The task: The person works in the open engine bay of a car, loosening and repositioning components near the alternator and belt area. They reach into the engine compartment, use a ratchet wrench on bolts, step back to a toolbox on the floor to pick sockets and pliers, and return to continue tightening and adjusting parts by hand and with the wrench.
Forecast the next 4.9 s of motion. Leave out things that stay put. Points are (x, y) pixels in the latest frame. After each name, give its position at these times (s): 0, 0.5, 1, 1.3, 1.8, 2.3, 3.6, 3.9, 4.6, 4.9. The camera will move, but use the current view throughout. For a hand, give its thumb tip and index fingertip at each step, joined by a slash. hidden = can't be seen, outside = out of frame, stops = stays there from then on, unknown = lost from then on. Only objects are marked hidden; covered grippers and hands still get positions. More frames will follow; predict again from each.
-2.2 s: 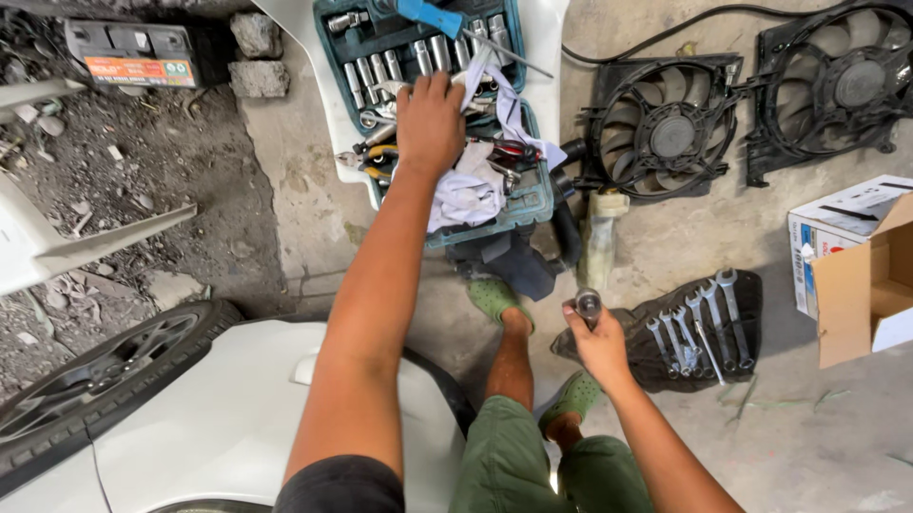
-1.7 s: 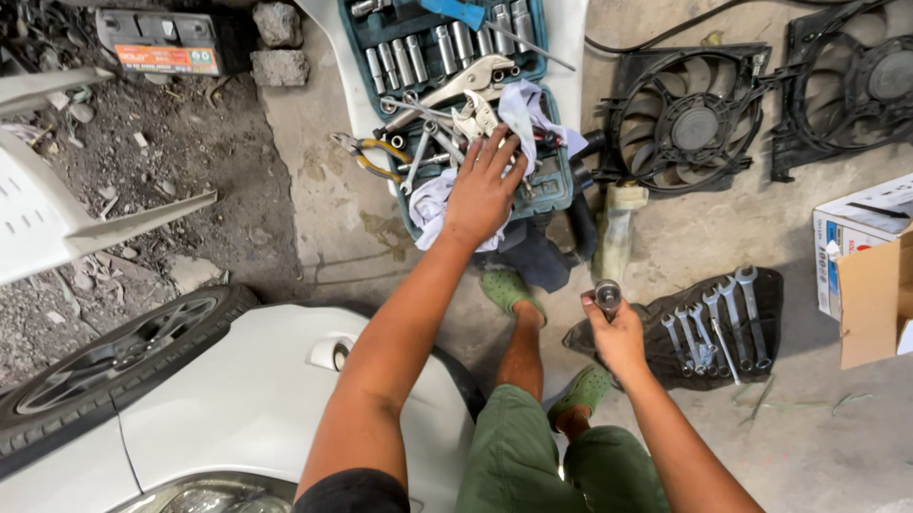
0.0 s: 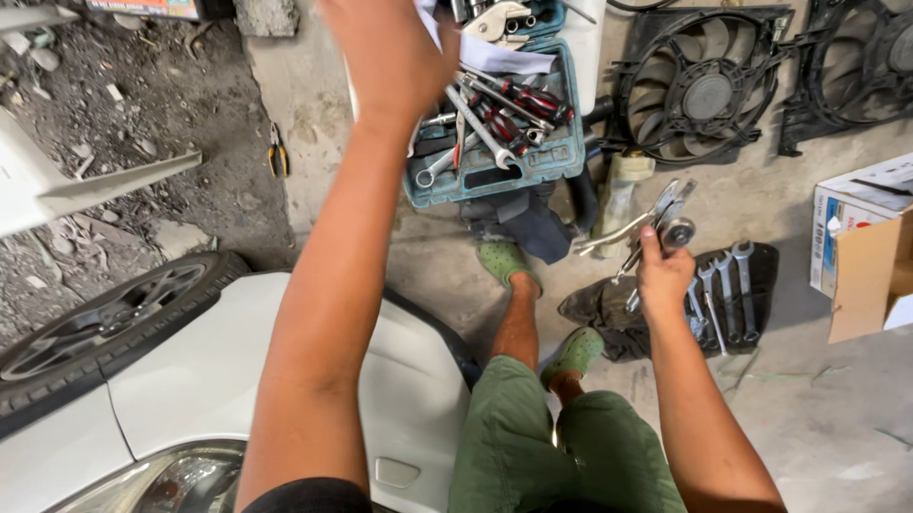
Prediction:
chrome ratchet wrench: (671, 238) (646, 263) (635, 244) (555, 119) (525, 167) (533, 220) (549, 150) (597, 361) outside outside
silver locking pliers: (639, 222) (609, 250) (595, 228) (526, 123) (501, 86) (501, 86) (501, 86) (501, 86) hidden hidden
bunch of red and black screwdrivers: (516, 108) (529, 69) (542, 28) (542, 28) (542, 28) (542, 28) (542, 28) hidden hidden hidden
small chrome socket: hidden hidden hidden hidden (428, 161) (433, 210) (452, 306) (508, 467) outside outside
right hand: (645, 214)/(642, 232) (616, 242)/(617, 248) (603, 227)/(609, 232) (536, 124)/(553, 109) (495, 176)/(512, 182) (503, 225)/(516, 230) (510, 148)/(532, 135) (607, 356)/(587, 354) (640, 504)/outside outside

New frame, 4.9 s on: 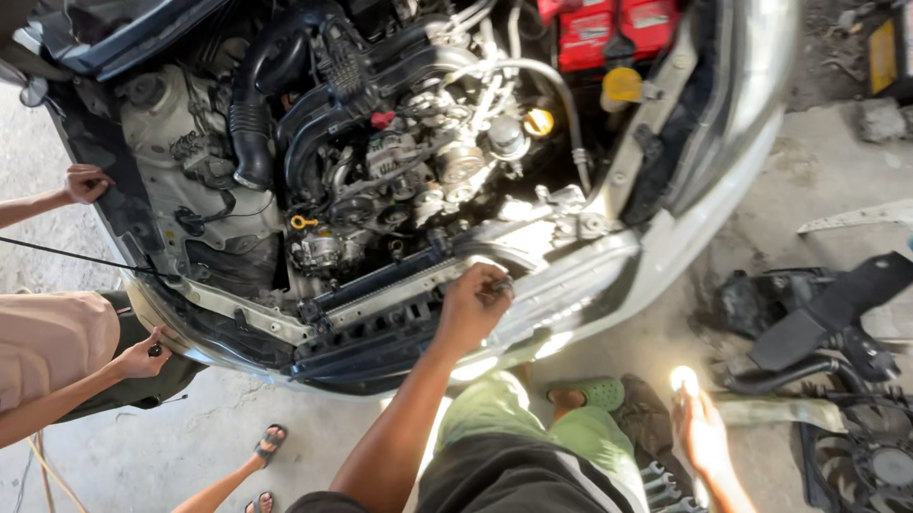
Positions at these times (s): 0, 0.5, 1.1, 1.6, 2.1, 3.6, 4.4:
chrome ratchet wrench: (686, 396) (543, 235) (539, 236) (540, 239) (540, 240) (541, 237) (438, 147)
small chrome socket: (498, 286) (382, 188) (427, 163) (440, 162) hidden (432, 161) (431, 159)
left hand: (510, 287)/(504, 273) (393, 183)/(386, 177) (433, 165)/(435, 157) (443, 168)/(436, 165) (440, 163)/(434, 159) (438, 160)/(434, 149) (438, 168)/(427, 156)
right hand: (672, 393)/(678, 381) (540, 247)/(555, 230) (535, 244)/(540, 228) (535, 243)/(549, 235) (535, 248)/(552, 234) (542, 237)/(552, 233) (441, 152)/(440, 136)

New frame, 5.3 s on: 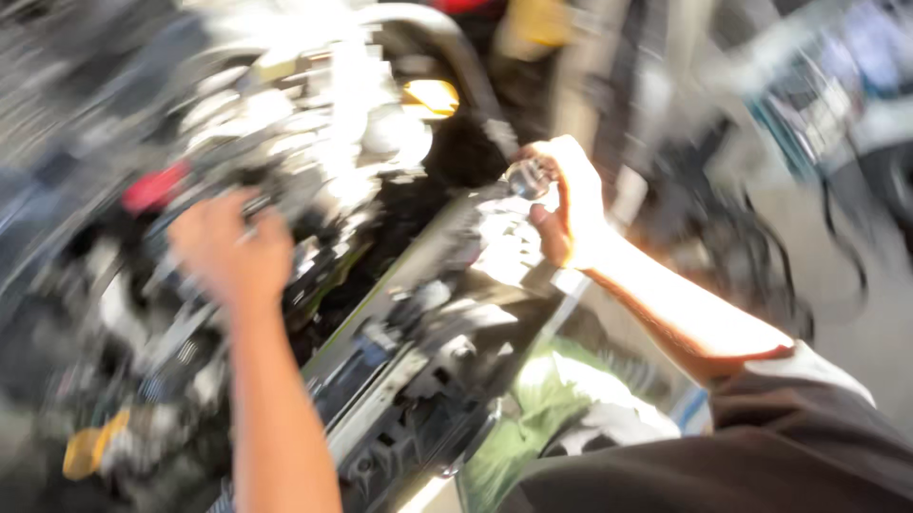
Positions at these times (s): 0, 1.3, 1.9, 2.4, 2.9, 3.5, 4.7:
chrome ratchet wrench: (534, 181) (816, 113) (886, 210) outside outside outside outside
chrome socket extension bar: hidden hidden (839, 192) outside outside outside outside
left hand: (260, 224)/(247, 206) (529, 240)/(520, 226) (850, 190)/(840, 167) outside outside outside outside
right hand: (530, 204)/(527, 160) (810, 115)/(824, 119) (857, 204)/(826, 196) outside/(903, 391) outside outside outside

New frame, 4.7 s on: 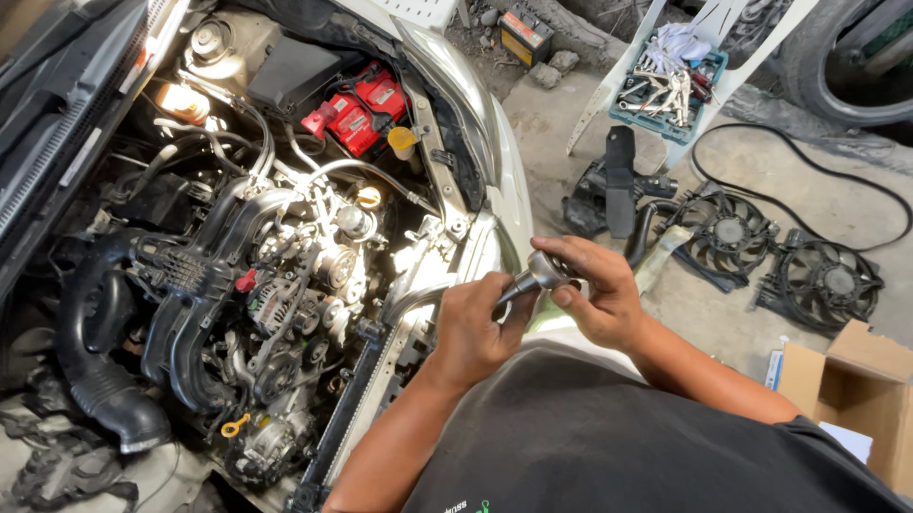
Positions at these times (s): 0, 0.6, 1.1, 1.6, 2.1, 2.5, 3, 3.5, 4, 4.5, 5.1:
chrome ratchet wrench: (551, 268) (416, 292) (294, 257) (288, 278) (284, 273) (283, 279) (291, 271) (288, 273) (291, 260) (286, 262) (277, 264)
chrome socket extension bar: (516, 288) (408, 313) (360, 303) (322, 295) (291, 289) (293, 295) (298, 290) hidden hidden hidden hidden
left hand: (536, 296)/(517, 290) (419, 328)/(407, 312) (298, 296)/(282, 289) (303, 295)/(293, 294) (301, 295)/(294, 294) (301, 295)/(294, 294) (302, 295)/(294, 293) (300, 292)/(290, 289) (299, 292)/(292, 292) (292, 287)/(287, 292) (289, 284)/(282, 291)
right hand: (554, 294)/(542, 243) (422, 298)/(404, 281) (295, 264)/(298, 250) (288, 285)/(282, 274) (287, 283)/(281, 272) (291, 286)/(281, 278) (307, 283)/(285, 275) (302, 287)/(282, 270) (301, 259)/(292, 228) (292, 263)/(284, 229) (280, 274)/(280, 231)

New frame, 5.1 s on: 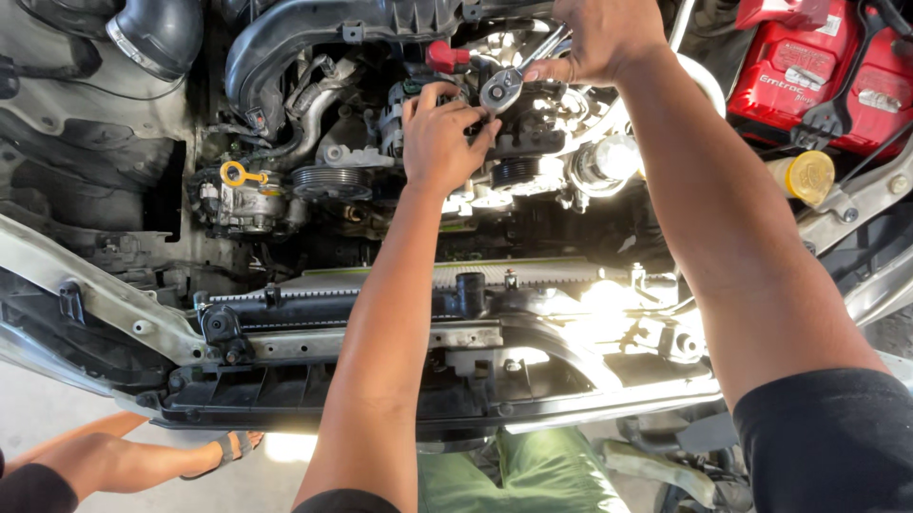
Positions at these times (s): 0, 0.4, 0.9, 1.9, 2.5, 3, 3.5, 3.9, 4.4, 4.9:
chrome ratchet wrench: (524, 68) (525, 75) (529, 85) (525, 81) (519, 95) (516, 93) (530, 75) (532, 67) (525, 60) (533, 94)
left hand: (507, 117)/(489, 108) (500, 120)/(489, 109) (498, 129)/(489, 120) (500, 130)/(489, 121) (498, 136)/(488, 127) (500, 132)/(488, 126) (527, 108)/(516, 88) (516, 102)/(505, 83) (517, 94)/(507, 80) (495, 136)/(485, 118)
right hand: (513, 88)/(577, 37) (518, 85)/(559, 30) (523, 93)/(552, 52) (525, 93)/(530, 45) (528, 130)/(514, 78) (525, 126)/(520, 78) (536, 103)/(523, 69) (529, 48)/(571, 44) (520, 39)/(552, 38) (550, 106)/(602, 75)

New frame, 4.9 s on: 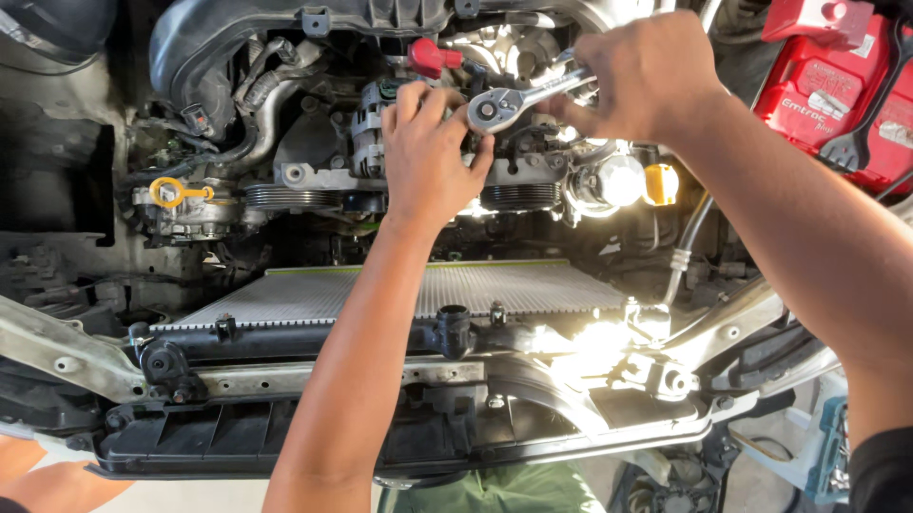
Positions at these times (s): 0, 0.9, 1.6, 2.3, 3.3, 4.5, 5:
chrome ratchet wrench: (531, 97) (547, 105) (542, 94) (504, 100) (509, 117) (521, 104) hidden
left hand: (484, 144)/(473, 122) (484, 142)/(480, 129) (488, 131)/(473, 119) (484, 132)/(470, 122) (481, 142)/(463, 136) (495, 113)/(485, 94) (523, 137)/(516, 124)
right hand: (549, 114)/(611, 81) (579, 108)/(612, 103) (581, 68)/(619, 77) (504, 111)/(514, 93) (519, 132)/(514, 118) (525, 117)/(523, 126) (537, 143)/(524, 136)

